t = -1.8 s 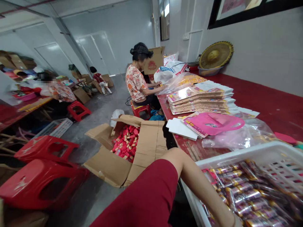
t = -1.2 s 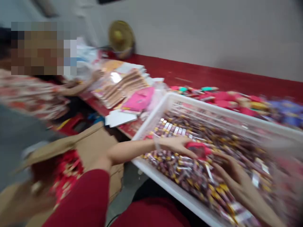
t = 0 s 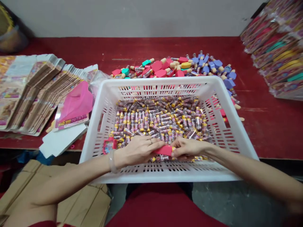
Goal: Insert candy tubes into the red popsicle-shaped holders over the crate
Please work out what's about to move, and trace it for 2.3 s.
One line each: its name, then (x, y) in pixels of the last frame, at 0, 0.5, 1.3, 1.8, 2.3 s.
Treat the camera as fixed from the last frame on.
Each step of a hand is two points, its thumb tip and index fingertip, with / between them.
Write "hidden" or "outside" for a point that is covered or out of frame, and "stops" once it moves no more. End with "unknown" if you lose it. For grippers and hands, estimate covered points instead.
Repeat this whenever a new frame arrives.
red popsicle-shaped holder: (164, 151) (155, 138) (131, 54) stops
red popsicle-shaped holder: (109, 146) (116, 141) (128, 132) (151, 146) (157, 143)
yellow-capped candy tube: (178, 151) (168, 140) (136, 56) stops
yellow-capped candy tube: hidden hidden (146, 128) (167, 147) (170, 144)
left hand: (157, 151)/(163, 145) (145, 134)/(157, 126) (127, 135)/(130, 131) (158, 143)/(152, 150) (159, 150)/(158, 141)
right hand: (169, 157)/(172, 160) (163, 140)/(170, 147) (147, 132)/(147, 128) (166, 150)/(164, 141) (165, 146)/(169, 154)

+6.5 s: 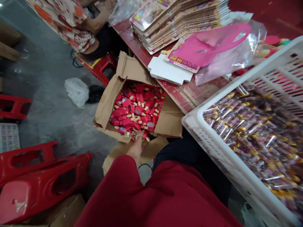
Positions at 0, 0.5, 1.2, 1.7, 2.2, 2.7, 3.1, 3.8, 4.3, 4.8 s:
red popsicle-shaped holder: hidden hidden outside outside (301, 166) (294, 161) outside hidden hidden hidden
red popsicle-shaped holder: hidden hidden hidden hidden hidden hidden (234, 146) (257, 116) (255, 126) (256, 129)
yellow-capped candy tube: hidden (265, 143) outside outside outside outside outside hidden hidden hidden

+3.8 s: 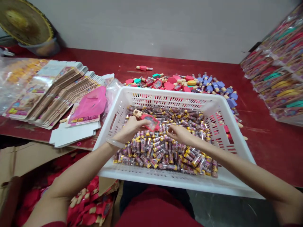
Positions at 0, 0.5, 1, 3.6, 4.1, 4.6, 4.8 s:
red popsicle-shaped holder: (151, 122) (154, 128) (154, 130) hidden hidden (134, 70) (134, 70)
red popsicle-shaped holder: hidden hidden hidden hidden hidden (122, 139) (145, 132)
red popsicle-shaped holder: hidden hidden hidden hidden hidden (143, 125) (160, 128)
yellow-capped candy tube: hidden (170, 133) (168, 133) hidden hidden hidden (128, 68)
left hand: (152, 123)/(151, 120) (155, 123)/(156, 124) (154, 126)/(156, 126) unknown

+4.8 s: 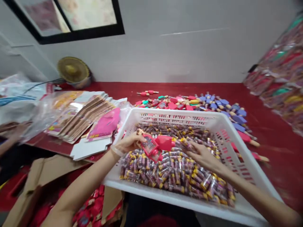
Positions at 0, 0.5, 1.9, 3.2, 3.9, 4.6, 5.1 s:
red popsicle-shaped holder: (149, 145) (162, 164) (162, 146) (158, 138) (159, 138) (174, 92) (177, 94)
red popsicle-shaped holder: (164, 143) (173, 157) (165, 133) stops
red popsicle-shaped holder: (155, 155) hidden hidden (117, 132) (117, 132) (117, 132) (105, 135)
yellow-capped candy tube: (188, 146) (184, 151) (180, 155) (173, 144) (174, 143) (179, 97) hidden
left hand: (147, 140)/(149, 137) (162, 155)/(164, 145) (159, 142)/(154, 144) (156, 135)/(157, 139) (157, 137)/(161, 137) unknown
right hand: (184, 149)/(182, 148) (180, 155)/(177, 151) (179, 152)/(182, 161) (170, 146)/(170, 141) (170, 142)/(172, 151) (180, 98)/(177, 102) (185, 130)/(182, 130)

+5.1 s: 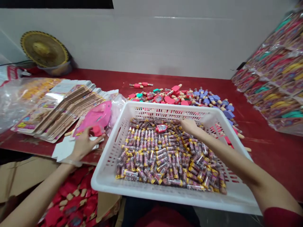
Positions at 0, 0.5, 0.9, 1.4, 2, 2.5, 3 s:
red popsicle-shaped holder: (161, 129) (161, 129) (161, 129) (161, 129) (162, 132) (163, 135) (168, 136)
red popsicle-shaped holder: (97, 131) (165, 148) (167, 161) (165, 154) (168, 113) (169, 88) (169, 88)
yellow-capped candy tube: hidden (183, 148) (181, 161) (178, 155) (169, 111) (164, 87) (164, 87)
left hand: (104, 132)/(97, 124) (168, 148)/(165, 149) (172, 169)/(164, 168) (163, 161)/(164, 154) (167, 130)/(167, 124) (161, 126)/(162, 131) (166, 126)/(164, 132)
right hand: (182, 125)/(179, 125) (176, 149)/(175, 143) (174, 168)/(171, 160) (172, 160)/(172, 161) (184, 129)/(184, 128) (170, 141)/(171, 134) (174, 143)/(174, 135)

